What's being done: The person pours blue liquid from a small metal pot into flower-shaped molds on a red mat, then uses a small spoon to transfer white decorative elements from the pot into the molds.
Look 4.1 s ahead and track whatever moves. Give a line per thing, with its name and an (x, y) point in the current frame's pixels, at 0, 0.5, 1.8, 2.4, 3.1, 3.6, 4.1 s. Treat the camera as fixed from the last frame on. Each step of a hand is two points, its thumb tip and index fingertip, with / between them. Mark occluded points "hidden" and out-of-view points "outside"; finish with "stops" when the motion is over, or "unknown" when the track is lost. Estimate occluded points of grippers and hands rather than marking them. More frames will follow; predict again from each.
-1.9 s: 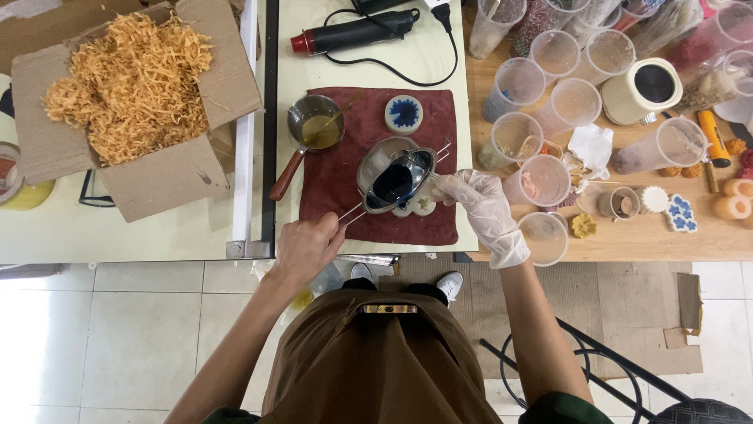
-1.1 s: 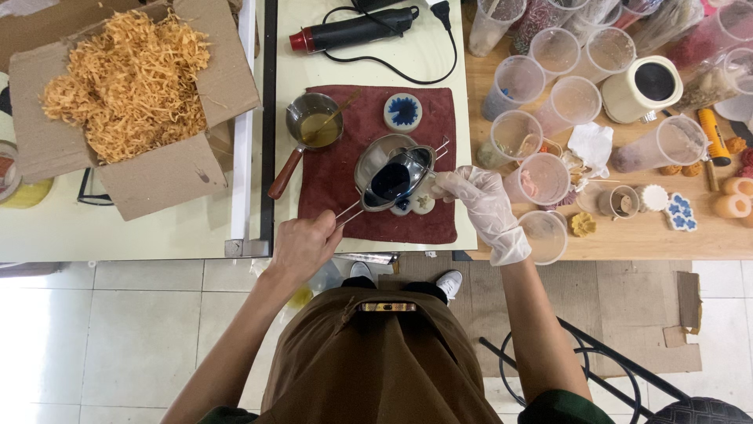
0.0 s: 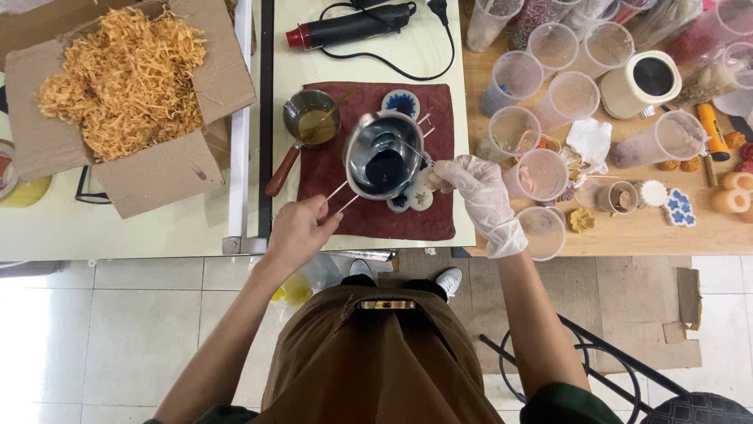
steel melting pot with wire handle: (384, 155) (365, 142) (367, 142) (394, 151) (413, 160) (416, 162) (417, 166)
small metal spoon: (411, 150) (406, 134) (418, 139) (428, 148) (434, 175) stops
left hand: (339, 217)/(317, 225) (331, 210)/(303, 221) (333, 206)/(304, 220) (349, 213)/(323, 221) (360, 211)/(343, 219) stops
right hand: (443, 166)/(439, 180) (451, 150)/(441, 164) (465, 156)/(456, 167) (470, 166)/(460, 178) (458, 192)/(451, 198) stops

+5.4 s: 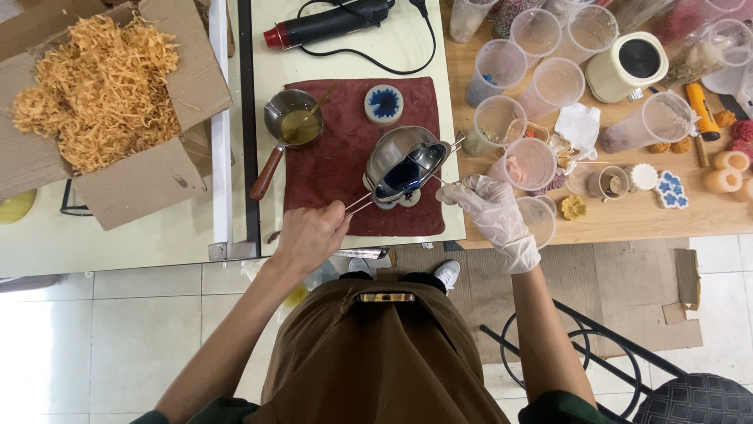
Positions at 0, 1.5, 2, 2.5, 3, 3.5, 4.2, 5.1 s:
steel melting pot with wire handle: (406, 164) (408, 164) (410, 164) (410, 164) (401, 152) (391, 145) (394, 157) (354, 136)
small metal spoon: (429, 174) (431, 174) (434, 175) (432, 174) (426, 165) (422, 151) (419, 167) (437, 188)
left hand: (347, 218)/(333, 226) (347, 217)/(335, 226) (349, 218)/(335, 225) (348, 218)/(334, 227) (349, 212)/(325, 220) (347, 211)/(319, 223) (347, 219)/(323, 225) (323, 206)/(301, 219)
right hand: (451, 191)/(445, 194) (452, 193)/(446, 194) (453, 193)/(449, 196) (452, 194)/(448, 196) (450, 185)/(444, 189) (450, 171)/(446, 177) (447, 147)/(446, 165) (476, 199)/(469, 200)

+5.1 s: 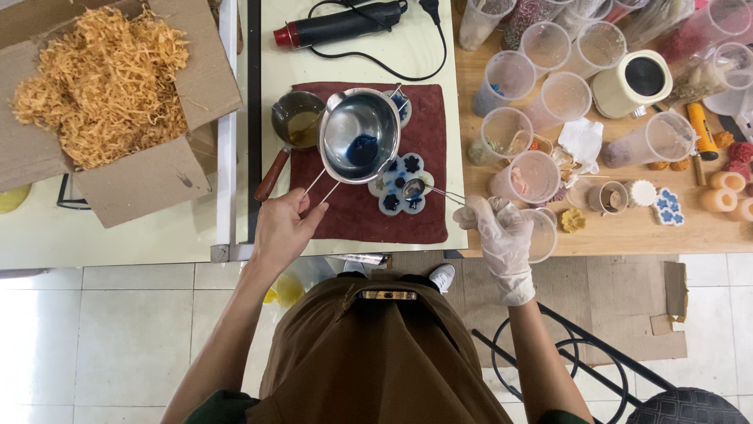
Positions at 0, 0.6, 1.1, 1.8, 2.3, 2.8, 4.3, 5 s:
steel melting pot with wire handle: (359, 137) (359, 135) (353, 142) (358, 150) (367, 154) (373, 154) (378, 158) (381, 158)
small metal spoon: (439, 192) (451, 170) (414, 147) (385, 155) (394, 159) (402, 163) (405, 166) (411, 168)
right hand: (478, 206)/(471, 205) (504, 183)/(495, 196) (465, 165)/(455, 170) (399, 170)/(406, 176) (412, 169)/(417, 178) (414, 170)/(418, 178) (419, 175)/(425, 185) (422, 176)/(427, 181)

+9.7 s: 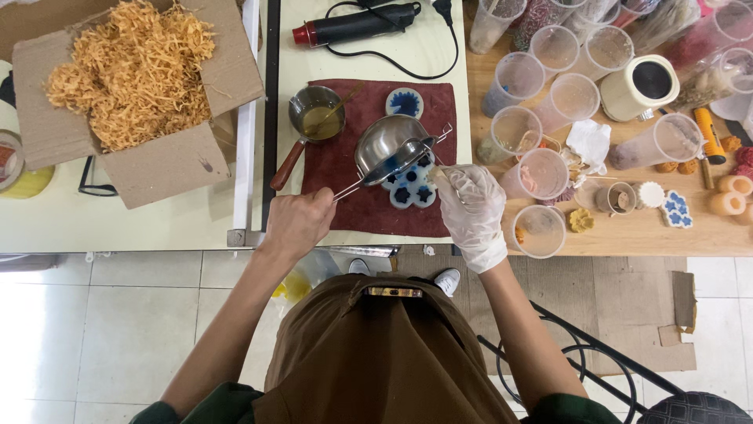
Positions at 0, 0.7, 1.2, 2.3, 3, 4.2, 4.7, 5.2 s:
right hand: (439, 179)/(440, 176) (429, 186)/(436, 187) (425, 187)/(432, 185) (426, 182)/(441, 188) (428, 181)/(439, 189) (436, 187)/(444, 190) stops

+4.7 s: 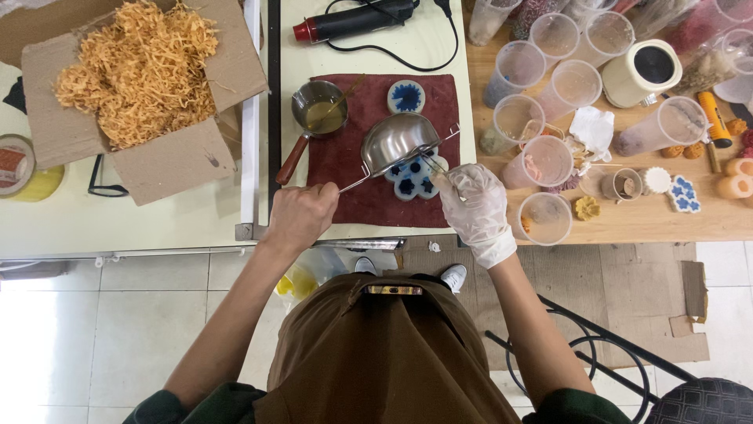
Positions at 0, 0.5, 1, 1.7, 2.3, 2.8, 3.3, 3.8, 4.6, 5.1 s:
small metal spoon: (433, 163) (430, 158) (429, 156) (436, 141) (425, 152) (425, 154) (425, 155) (425, 155) (426, 154) (433, 155)
right hand: (437, 178)/(442, 181) (435, 176)/(442, 180) (434, 172)/(443, 178) (440, 161)/(442, 155) (433, 173)/(440, 180) (432, 177)/(442, 182) (436, 179)/(441, 184) (435, 179)/(441, 182) (440, 168)/(446, 175) (450, 150)/(445, 164)

